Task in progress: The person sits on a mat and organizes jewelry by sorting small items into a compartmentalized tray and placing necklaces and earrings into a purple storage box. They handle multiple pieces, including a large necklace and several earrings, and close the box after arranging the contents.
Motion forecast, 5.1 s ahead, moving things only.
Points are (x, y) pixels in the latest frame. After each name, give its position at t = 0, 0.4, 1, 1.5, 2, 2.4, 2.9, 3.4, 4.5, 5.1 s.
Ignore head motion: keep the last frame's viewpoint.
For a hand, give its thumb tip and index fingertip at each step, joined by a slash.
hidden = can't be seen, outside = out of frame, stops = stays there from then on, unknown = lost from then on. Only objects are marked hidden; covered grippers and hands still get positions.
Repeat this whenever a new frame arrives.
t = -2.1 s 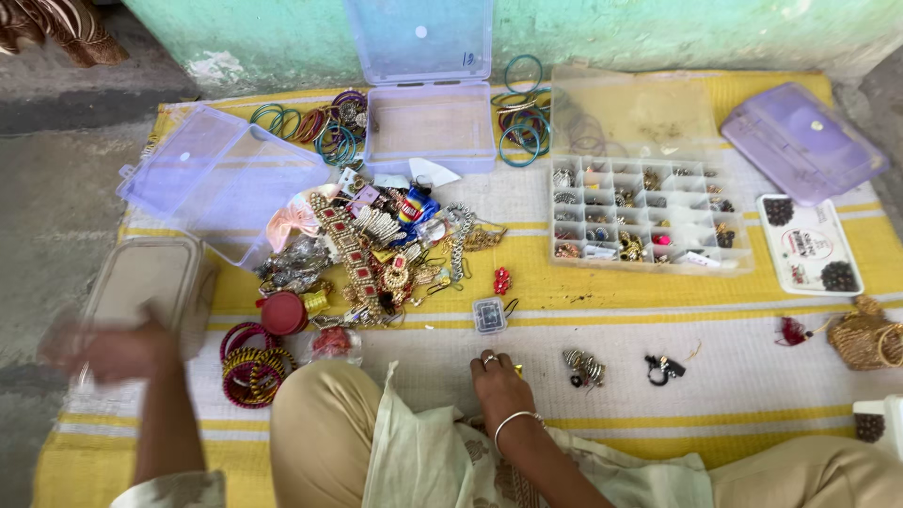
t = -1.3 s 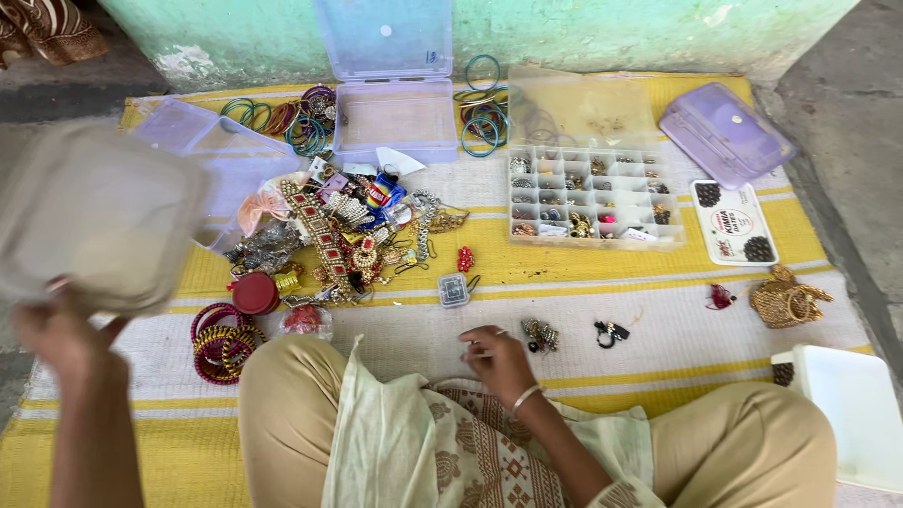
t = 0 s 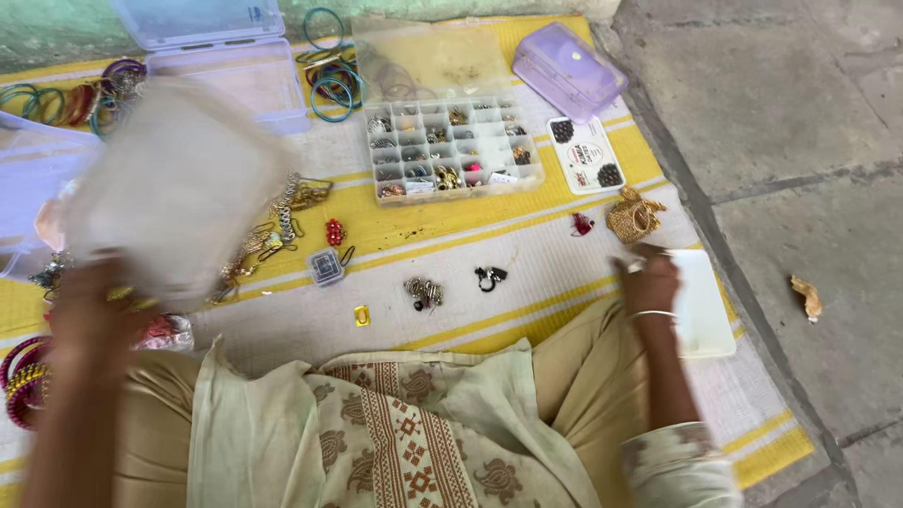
translucent beige lidded container: (176, 192) outside hidden hidden outside outside outside outside hidden hidden
white rectangular plastic tub: (697, 303) (719, 314) (788, 265) (723, 273) (547, 244) (339, 272) (268, 231) (278, 239) (335, 259) (349, 274)
small clear square box: (326, 267) (326, 267) (326, 267) (326, 267) (326, 267) (326, 267) (326, 267) hidden (531, 121) (508, 123)
left hand: (159, 298)/(132, 262) (215, 286)/(189, 258) (266, 279)/(249, 257) (141, 277)/(103, 273) (312, 277)/(315, 267) (293, 276)/(286, 259) (237, 262)/(225, 253) (247, 266)/(216, 254) (298, 270)/(291, 257) (306, 274)/(299, 258)
right hand: (613, 266)/(632, 257) (662, 294)/(680, 287) (823, 280)/(828, 277) (746, 291)/(743, 269) (594, 260)/(586, 242) (351, 323)/(335, 308) (420, 314)/(410, 289) (359, 282)/(338, 261) (544, 120)/(536, 121) (520, 137)/(510, 114)

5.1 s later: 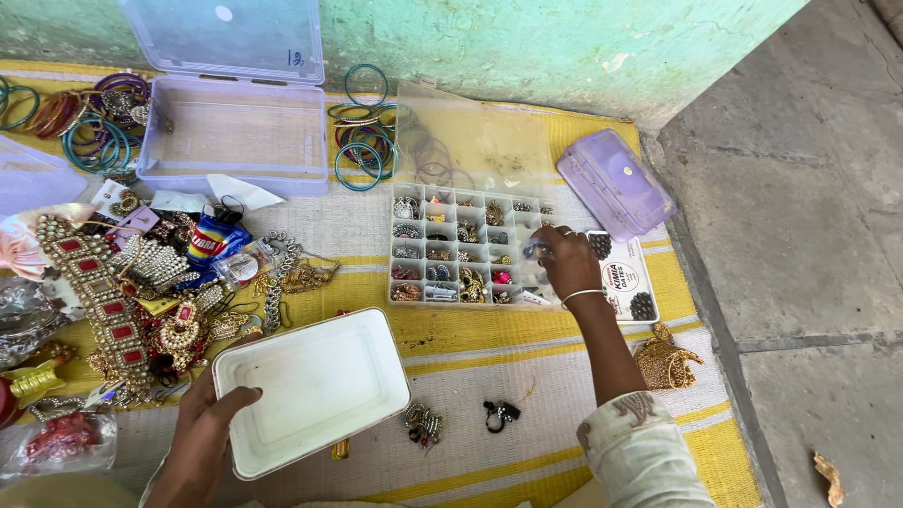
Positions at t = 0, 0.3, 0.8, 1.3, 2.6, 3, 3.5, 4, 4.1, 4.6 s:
white rectangular plastic tub: (310, 392) (312, 395) (313, 396) (314, 398) (310, 403) (311, 403) (309, 401) (297, 379) (289, 368) (261, 357)
left hand: (255, 392)/(250, 361) (256, 395)/(252, 363) (258, 396)/(253, 363) (259, 395)/(254, 365) (260, 400)/(257, 355) (258, 401)/(255, 358) (255, 401)/(248, 358) (242, 392)/(232, 355) (231, 389)/(221, 354) (200, 389)/(196, 356)
right hand: (543, 261)/(537, 236) (543, 264)/(532, 239) (541, 265)/(529, 240) (551, 262)/(539, 233) (531, 267)/(525, 245) (534, 266)/(526, 249) (535, 263)/(530, 247) (555, 320)/(559, 301) (534, 372)/(540, 351) (500, 434)/(495, 416)

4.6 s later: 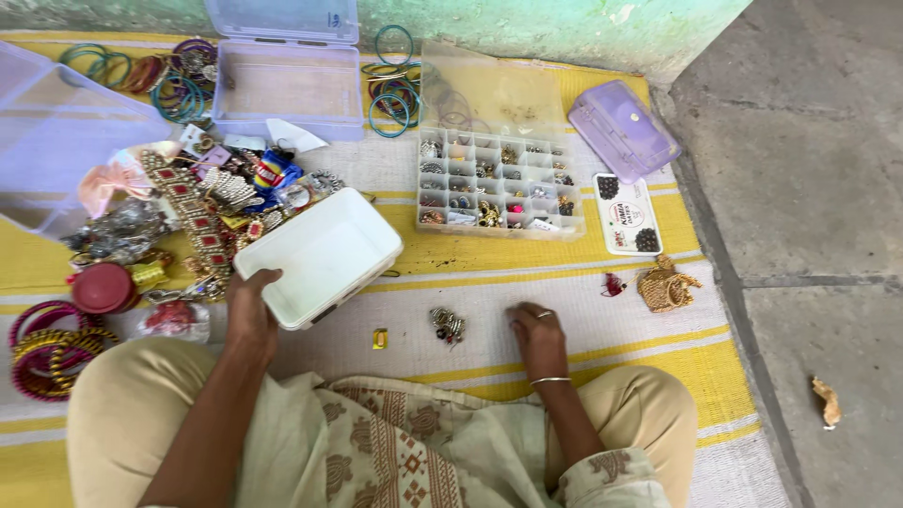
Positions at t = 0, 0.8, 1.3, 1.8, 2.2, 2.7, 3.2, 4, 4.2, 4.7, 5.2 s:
white rectangular plastic tub: (319, 258) (330, 272) (326, 270) (343, 258) (331, 256) stops
black hair clip: hidden hidden (540, 309) (569, 299) (580, 233) (577, 215) (566, 224) (566, 224) (566, 224) hidden hidden
black hair clip: (526, 317) (526, 317) (526, 317) (526, 317) (526, 317) (526, 317) (526, 317) (569, 243) (587, 211) (570, 221) (567, 222)
black ring: (516, 325) (516, 325) (516, 325) (516, 325) (516, 325) (516, 325) (516, 325) (523, 305) (524, 308) (506, 284) (524, 265)
left hand: (278, 272)/(270, 254) (274, 260)/(268, 247) (286, 255)/(249, 237) (310, 253)/(268, 218) (498, 260)/(503, 238) (537, 209)/(532, 209) (546, 290)/(552, 262) (526, 296)/(525, 284) (526, 296)/(525, 288) (516, 278)/(521, 271) (530, 261)/(534, 249)
right hand: (515, 326)/(511, 310) (527, 312)/(528, 295) (540, 309)/(545, 304) (557, 296)/(558, 283) (578, 232)/(580, 220) (583, 214)/(586, 198) (581, 213)/(584, 199) (586, 234)/(582, 224) (601, 210)/(600, 203) (583, 217)/(585, 213) (576, 221)/(579, 217)

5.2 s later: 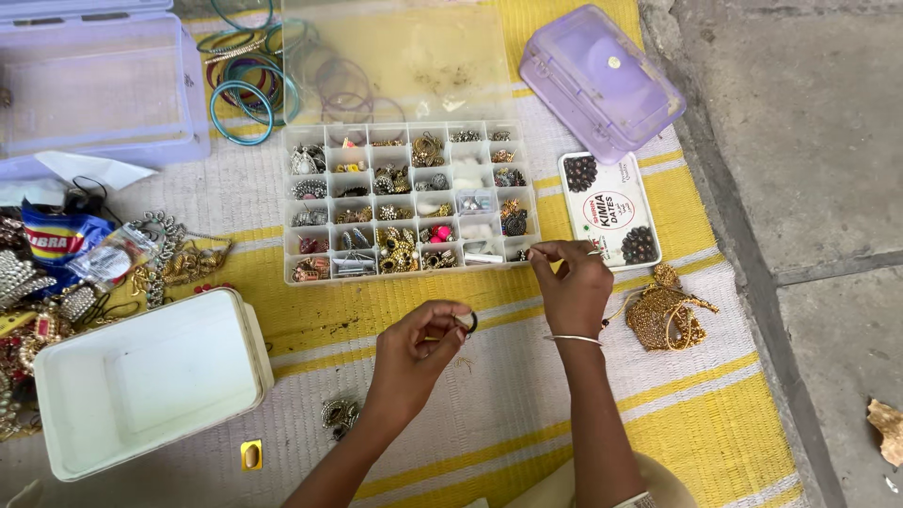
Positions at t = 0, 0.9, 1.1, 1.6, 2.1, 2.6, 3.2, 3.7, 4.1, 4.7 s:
black ring: (467, 322) (475, 308) (490, 291) (526, 250) stops
left hand: (461, 334)/(468, 312) (473, 301)/(479, 296) (515, 257)/(510, 256) (496, 293)/(494, 288) (450, 354)/(458, 341) (479, 333)/(462, 330) (450, 354)/(461, 343) (449, 351)/(453, 341) (517, 260)/(505, 258) (411, 352)/(415, 333)
right hand: (536, 253)/(540, 247) (542, 246)/(546, 239) (557, 238)/(560, 232) (568, 237)/(569, 231) (568, 238)/(568, 233) (573, 236)/(573, 231) (556, 245)/(558, 244) (555, 243)/(557, 241) (561, 237)/(563, 238) (560, 246)/(561, 245)

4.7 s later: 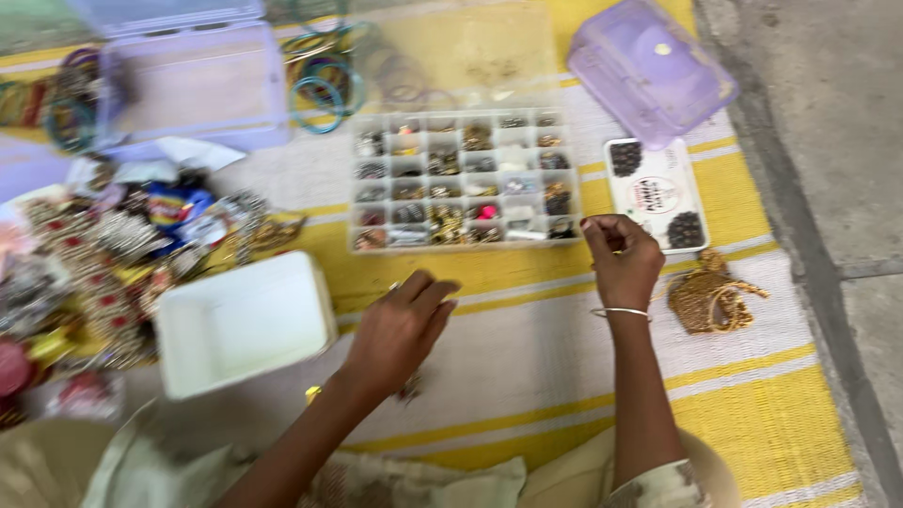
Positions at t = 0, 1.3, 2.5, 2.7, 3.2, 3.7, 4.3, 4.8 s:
small yellow packet: (313, 394) (329, 403) (338, 404) (335, 407) (356, 401) (359, 407) (356, 412) (353, 417)
bunch of metal earrings: (409, 387) (382, 384) (512, 361) (514, 368) (516, 373) (519, 363) (518, 371) (513, 385)
left hand: (449, 308)/(452, 292) (314, 410)/(323, 392) (338, 411)/(338, 389) (336, 414)/(336, 391) (352, 399)/(357, 389) (357, 398)/(364, 386) (420, 393)/(422, 367) (517, 363)/(524, 346)
right hand: (587, 224)/(588, 224) (414, 387)/(406, 375) (534, 351)/(533, 343) (551, 346)/(551, 334) (526, 356)/(537, 328) (542, 361)/(542, 351) (542, 358)/(549, 350) (529, 362)/(530, 352)

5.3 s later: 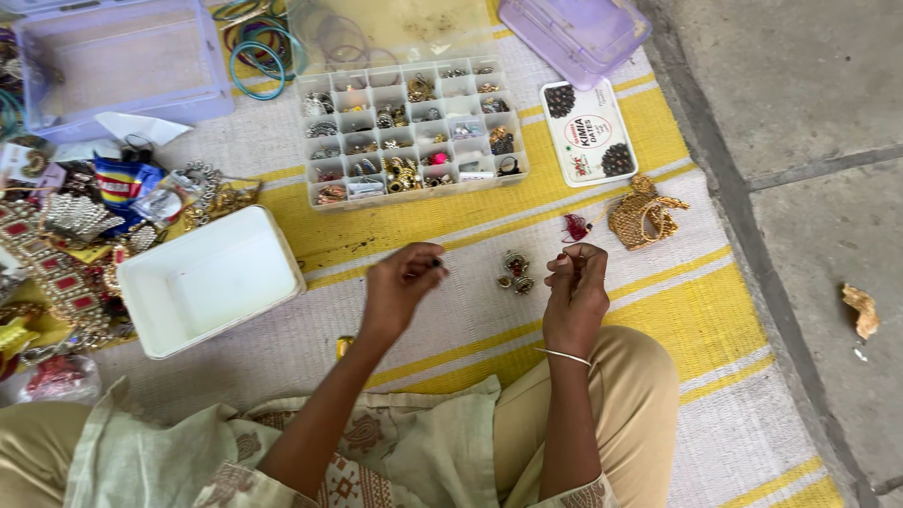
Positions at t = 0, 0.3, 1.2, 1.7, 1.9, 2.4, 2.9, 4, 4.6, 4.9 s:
black bead earring: (437, 262) (476, 275) (476, 274) (470, 269) (477, 279) (482, 274) stops
small metal earring: hidden hidden hidden hidden hidden hidden hidden (459, 270) (413, 158) (420, 157)
left hand: (441, 270)/(444, 257) (476, 284)/(481, 266) (476, 286)/(478, 267) (476, 285)/(473, 267) (481, 282)/(483, 269) (477, 287)/(490, 249) (484, 291)/(486, 267) (450, 269)/(449, 260) (414, 160)/(414, 154) (421, 163)/(420, 160)
right hand: (565, 258)/(565, 256) (552, 256)/(543, 258) (487, 273)/(489, 263) (535, 256)/(526, 254) (551, 259)/(544, 245) (538, 314)/(538, 303) (536, 278)/(538, 281) (472, 270)/(464, 278) (423, 297)/(413, 279) (423, 302)/(413, 283)

